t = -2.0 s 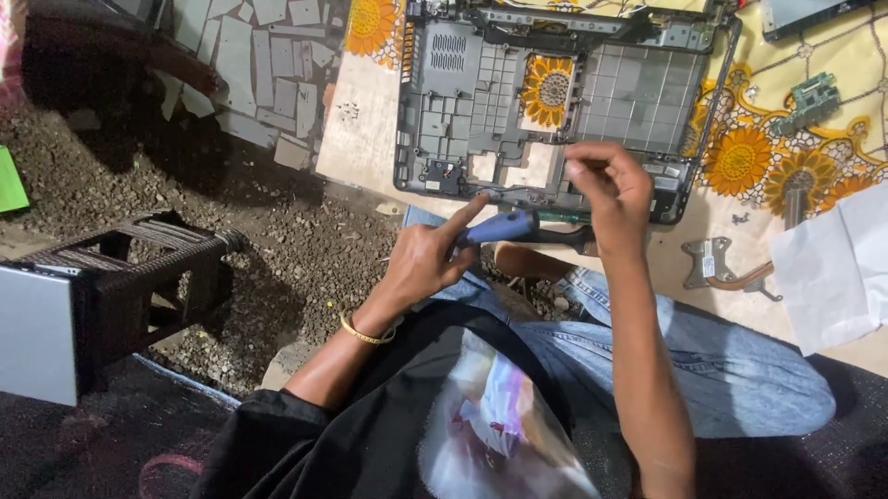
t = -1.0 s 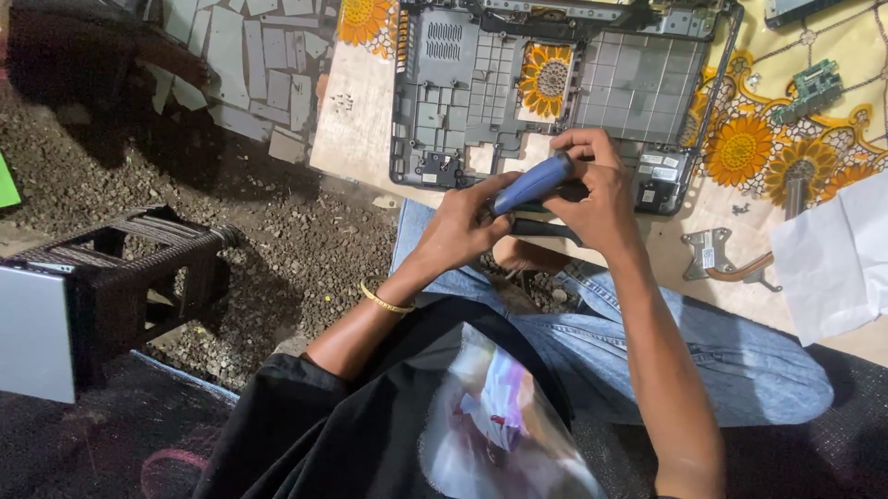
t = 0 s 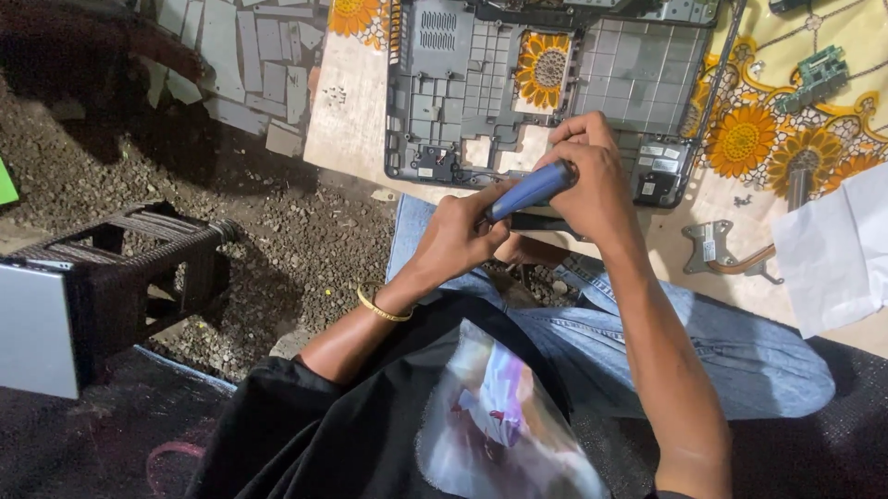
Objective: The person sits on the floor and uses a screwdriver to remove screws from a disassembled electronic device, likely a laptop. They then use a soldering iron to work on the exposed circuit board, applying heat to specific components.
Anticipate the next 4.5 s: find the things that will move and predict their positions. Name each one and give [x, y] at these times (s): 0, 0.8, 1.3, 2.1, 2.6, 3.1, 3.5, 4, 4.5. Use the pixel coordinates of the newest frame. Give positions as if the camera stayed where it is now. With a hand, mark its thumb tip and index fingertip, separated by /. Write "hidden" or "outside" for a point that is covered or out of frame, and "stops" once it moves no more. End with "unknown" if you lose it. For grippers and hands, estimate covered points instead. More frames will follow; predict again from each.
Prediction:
blue-handled screwdriver: [519, 197] [512, 202] [502, 184] [483, 184] [408, 173] [419, 184] stops
left hand: [504, 228]/[518, 195] [498, 231]/[510, 183] [502, 215]/[513, 187] [491, 214]/[505, 181] [429, 197]/[431, 196] [427, 201]/[419, 167] [422, 194]/[409, 155] stops
right hand: [548, 183]/[539, 173] [543, 178]/[537, 173] [542, 173]/[544, 170] [560, 156]/[556, 143] [606, 137]/[605, 130] [606, 135]/[606, 128] [590, 143]/[594, 132] [542, 183]/[537, 172] [547, 190]/[545, 181]

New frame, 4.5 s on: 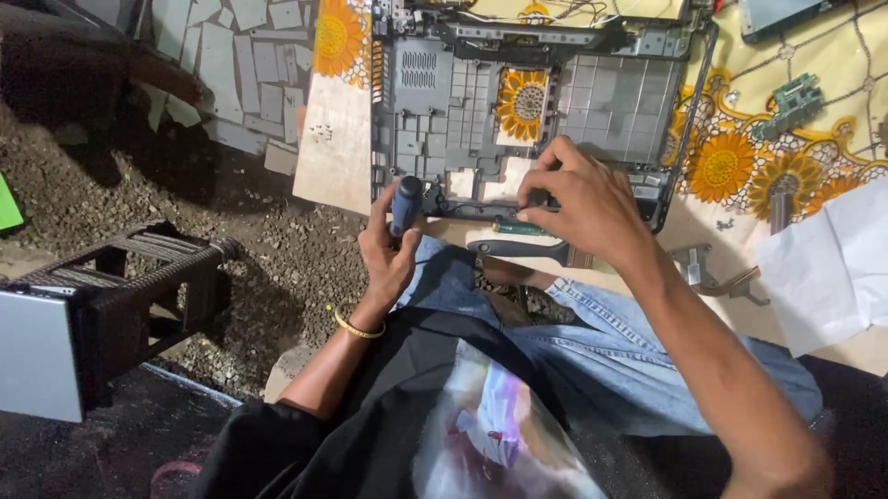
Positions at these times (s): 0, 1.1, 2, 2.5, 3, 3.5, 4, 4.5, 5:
blue-handled screwdriver: [404, 211] [404, 211] [406, 209] [406, 195] [494, 220] stops
left hand: [411, 225]/[397, 187] [416, 220]/[400, 180] [416, 222]/[398, 182] [420, 216]/[403, 179] [488, 245]/[496, 201] [494, 240]/[502, 214] [499, 240]/[504, 229] [494, 240]/[500, 224] [489, 246]/[488, 211]
right hand: [529, 216]/[528, 208] [532, 212]/[531, 215] [546, 198]/[544, 189] [525, 210]/[515, 204] [528, 206]/[525, 203] [520, 204]/[530, 210] [522, 209]/[533, 210] [520, 204]/[531, 204] [521, 203]/[529, 203]

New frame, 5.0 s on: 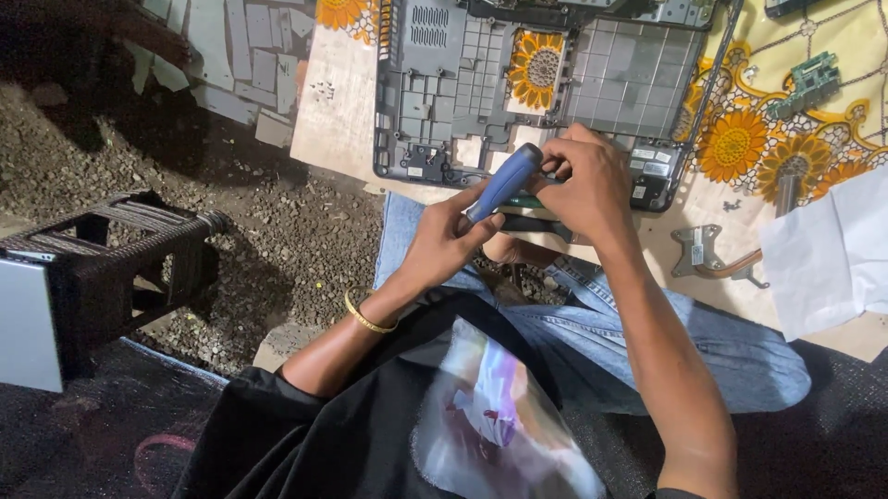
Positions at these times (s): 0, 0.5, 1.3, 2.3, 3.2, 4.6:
blue-handled screwdriver: [497, 190] [499, 181] [512, 185] [474, 172] [449, 174] [491, 265]
left hand: [496, 220]/[495, 185] [500, 210]/[503, 208] [511, 214]/[496, 218] [488, 191]/[471, 217] [462, 193]/[441, 223] [499, 254]/[510, 203]
right hand: [530, 177]/[538, 178] [531, 174]/[545, 179] [548, 188]/[544, 183] [532, 180]/[527, 175] [536, 182]/[519, 174] [676, 154]/[651, 165]

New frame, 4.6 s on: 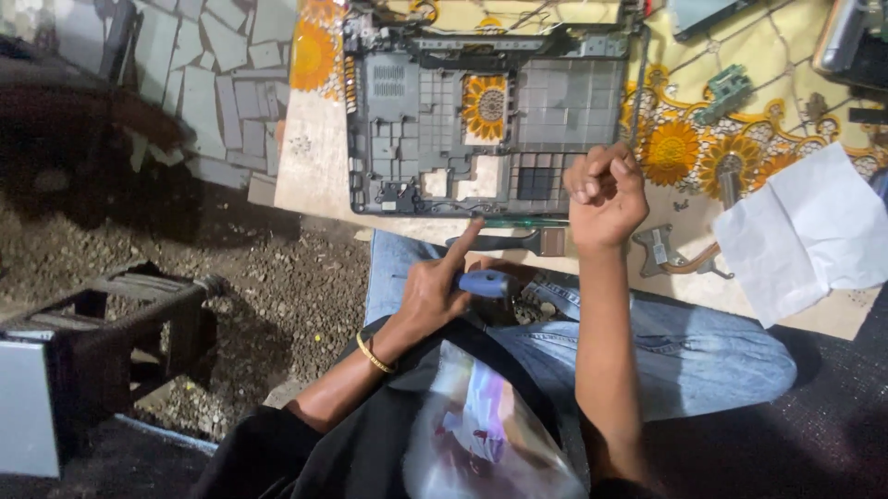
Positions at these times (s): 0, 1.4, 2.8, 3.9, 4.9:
blue-handled screwdriver: [469, 281] [517, 263] [511, 265] [503, 271] [499, 275]
left hand: [476, 271]/[479, 222] [506, 271]/[529, 215] [497, 268]/[527, 205] [489, 275]/[519, 210] [489, 275]/[508, 223]
right hand: [617, 162]/[598, 174] [567, 210]/[571, 211] [559, 206]/[549, 214] [545, 217]/[543, 220] [540, 216]/[535, 221]

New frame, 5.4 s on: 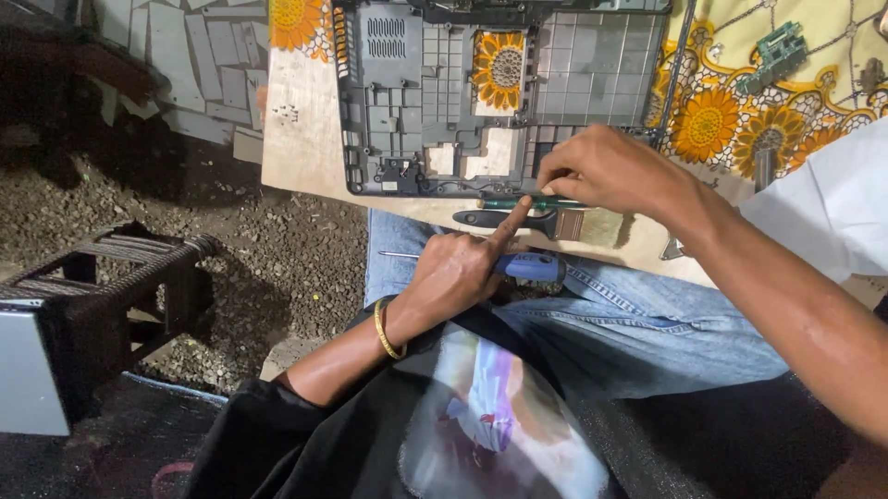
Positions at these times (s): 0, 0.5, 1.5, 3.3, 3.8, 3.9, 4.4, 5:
right hand: [559, 193]/[546, 194] [552, 190]/[541, 197] [611, 188]/[629, 181] unknown

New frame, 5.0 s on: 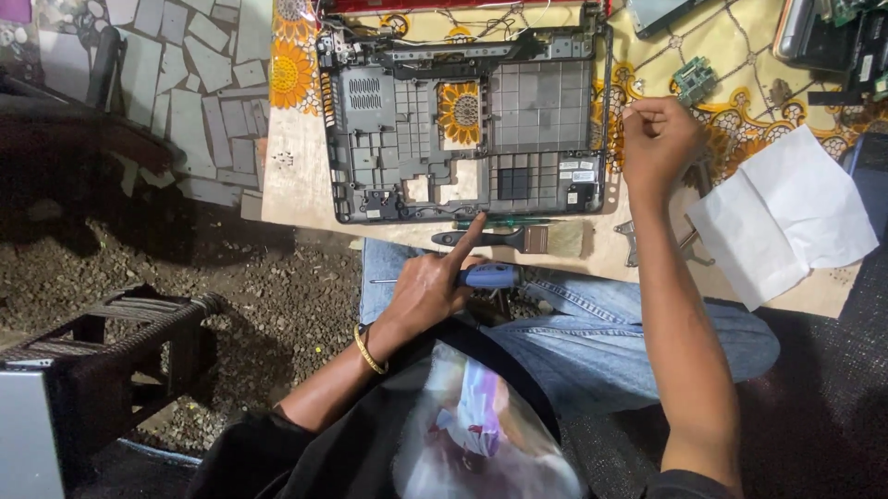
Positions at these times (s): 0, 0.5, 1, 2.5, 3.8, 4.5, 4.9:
blue-handled screwdriver: [468, 279] [467, 279] [465, 276] [427, 266] [411, 260] [428, 246] [426, 240]
left hand: [464, 290]/[478, 220] [463, 287]/[477, 219] [469, 281]/[480, 218] [468, 241]/[476, 246] [451, 242]/[462, 239] [460, 232]/[472, 230] [454, 226]/[464, 228]
right hand: [630, 110]/[635, 104] [642, 109]/[641, 105] [536, 170]/[546, 165] [542, 180]/[537, 203] [576, 170]/[541, 185] [655, 195]/[634, 203] [690, 181]/[676, 194]

